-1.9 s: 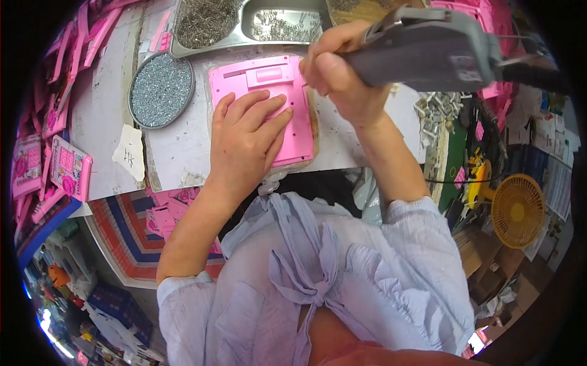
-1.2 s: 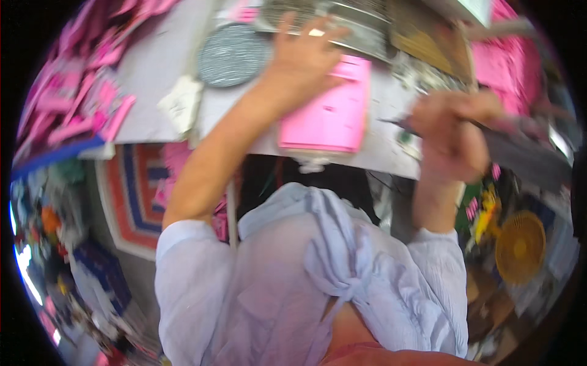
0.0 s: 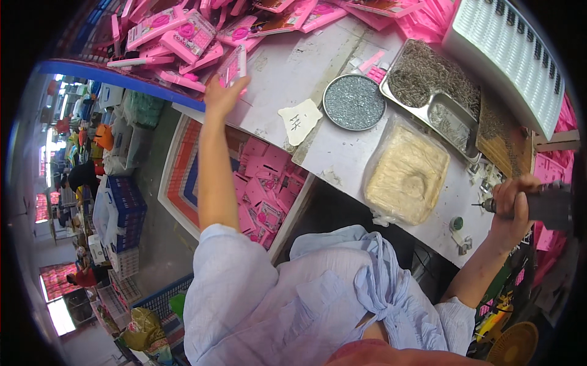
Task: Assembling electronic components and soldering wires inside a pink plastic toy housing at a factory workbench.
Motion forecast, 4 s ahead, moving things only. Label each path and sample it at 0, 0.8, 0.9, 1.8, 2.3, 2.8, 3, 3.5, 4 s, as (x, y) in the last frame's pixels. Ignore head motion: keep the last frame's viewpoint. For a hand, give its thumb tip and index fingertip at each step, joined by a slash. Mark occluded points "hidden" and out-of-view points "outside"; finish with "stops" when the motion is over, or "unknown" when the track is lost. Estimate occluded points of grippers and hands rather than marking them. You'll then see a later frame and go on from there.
gray electric screwdriver: (543, 205) hidden hidden hidden hidden hidden hidden (524, 118) (524, 118)
open pink toy housing with circuit board: (231, 70) (422, 173) (415, 175) (410, 174) stops
left hand: (246, 77)/(220, 75) (381, 183)/(378, 150) (388, 207)/(401, 180) (386, 213)/(403, 197) (362, 191)/(365, 187) (350, 231)/(358, 221) (363, 199)/(376, 187) (358, 202)/(368, 195) (352, 201)/(366, 195)
right hand: (521, 203)/(523, 176) (441, 183)/(425, 175) (433, 183)/(424, 186) (409, 231)/(433, 200) (375, 212)/(389, 189) (368, 204)/(375, 192) (368, 206)/(375, 192) (372, 208)/(381, 183) (556, 106)/(557, 104)

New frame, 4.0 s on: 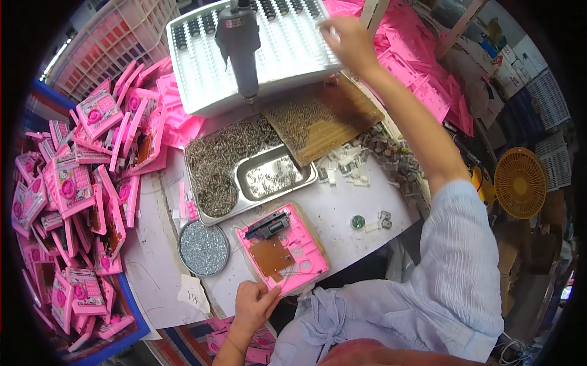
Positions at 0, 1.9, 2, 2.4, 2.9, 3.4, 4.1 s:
white plastic latch lever: hidden hidden hidden (365, 202) (325, 275) (346, 253) (315, 246)
small metal coil spring: hidden hidden hidden hidden (301, 276) (328, 258) (300, 251)
left hand: (279, 298)/(279, 289) (268, 203)/(263, 200) (269, 184)/(261, 182) (277, 172)/(272, 164) (290, 277)/(289, 270) (302, 247)/(298, 242) (276, 252)/(275, 253)
right hand: (320, 30)/(321, 25) (361, 193)/(362, 188) (360, 194)/(361, 188) (361, 208)/(359, 198) (331, 280)/(322, 273) (350, 264)/(343, 252) (321, 249)/(316, 238)

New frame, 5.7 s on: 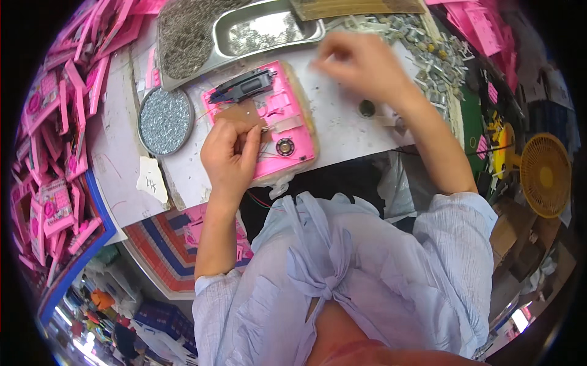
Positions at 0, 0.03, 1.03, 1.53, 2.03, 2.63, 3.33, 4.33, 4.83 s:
small silver motor: hidden hidden (326, 68) (322, 112) (370, 145) (375, 140) (382, 132) (368, 106) (317, 148)
left hand: (257, 128)/(250, 131) (257, 127)/(250, 131) (278, 141)/(280, 127) (311, 110)/(307, 115) (341, 14)/(336, 11) outside outside (294, 158)/(292, 151) (301, 169)/(300, 156)
right hand: (311, 74)/(326, 65) (319, 49)/(341, 46) (327, 81)/(326, 67) (331, 123)/(327, 103) (385, 164)/(388, 150) (385, 157)/(384, 140) (381, 155)/(372, 117) (375, 109)/(365, 93) (322, 169)/(302, 134)

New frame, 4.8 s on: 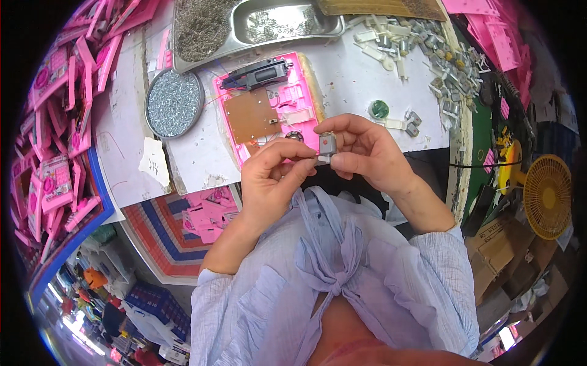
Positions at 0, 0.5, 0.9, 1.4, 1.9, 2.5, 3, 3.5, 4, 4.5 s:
small silver motor: (327, 145) (321, 145) (322, 159) (306, 164) (329, 83) (296, 91) hidden hidden hidden hidden
left hand: (309, 163)/(309, 151) (311, 165)/(304, 141) (305, 163)/(300, 155) (298, 167)/(291, 159) (309, 143)/(294, 106) (239, 98)/(221, 77) (247, 106)/(240, 98) (245, 116)/(236, 113) (239, 113)/(232, 109) (260, 99)/(255, 88)
right hand: (330, 166)/(313, 129) (324, 166)/(311, 130) (326, 170)/(319, 148) (320, 171)/(313, 162) (327, 97)/(330, 74) (301, 97)/(300, 82) (279, 88)/(268, 71) (234, 89)/(229, 81) (264, 96)/(259, 88) (271, 94)/(264, 88)

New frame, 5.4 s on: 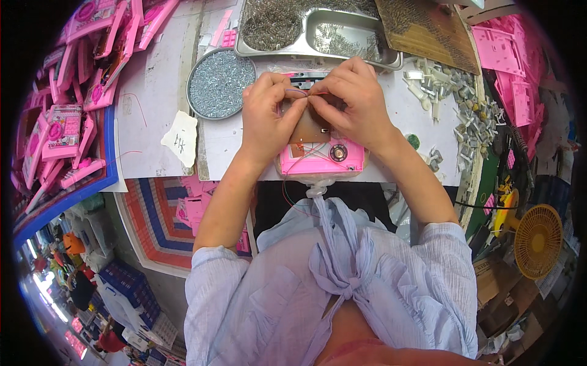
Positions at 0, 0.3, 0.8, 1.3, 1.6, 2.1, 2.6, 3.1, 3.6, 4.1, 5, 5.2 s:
black soldering iron: hidden hidden hidden hidden hidden hidden hidden hidden hidden (500, 224) (407, 160) (406, 158)
left hand: (305, 103)/(299, 97) (293, 99)/(290, 95) (294, 98)/(292, 92) (291, 99)/(288, 94) (296, 111)/(297, 103) (278, 111)/(268, 100) (329, 110)/(332, 93) (331, 109)/(334, 106) (336, 110)/(336, 105) (333, 115)/(334, 111) stops
right hand: (314, 102)/(316, 94) (315, 101)/(318, 94) (308, 100)/(313, 94) (318, 96)/(320, 91) (326, 97)/(326, 91) (309, 108)/(305, 101) (341, 109)/(345, 101) (342, 117)/(348, 103) (517, 183)/(515, 174) (520, 224)/(522, 214) (401, 169)/(413, 157) (398, 167)/(410, 155)

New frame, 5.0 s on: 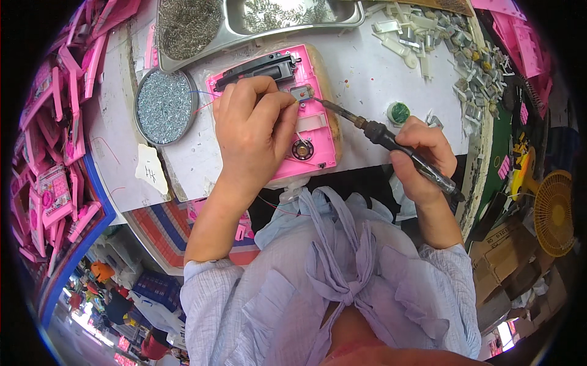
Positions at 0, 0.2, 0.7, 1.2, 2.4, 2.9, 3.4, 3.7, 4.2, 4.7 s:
black soldering iron: (393, 143) (390, 141) (398, 146) (401, 145) (394, 142) (395, 142) (391, 139) (395, 135) (389, 133) (383, 132)
left hand: (292, 106)/(287, 101) (291, 106)/(287, 102) (292, 106)/(287, 101) (290, 107)/(288, 101) (235, 107)/(230, 98) (262, 105)/(254, 108) (270, 101)/(260, 100) (284, 95)/(282, 85) (291, 94)/(291, 88) (292, 95)/(291, 88)
right hand: (386, 155)/(399, 138) (382, 154)/(395, 136) (390, 157)/(405, 141) (394, 157)/(410, 143) (393, 155)/(406, 140) (391, 154)/(406, 139) (388, 152)/(402, 136) (390, 149)/(404, 132) (385, 146)/(398, 129) (378, 145)/(392, 128)

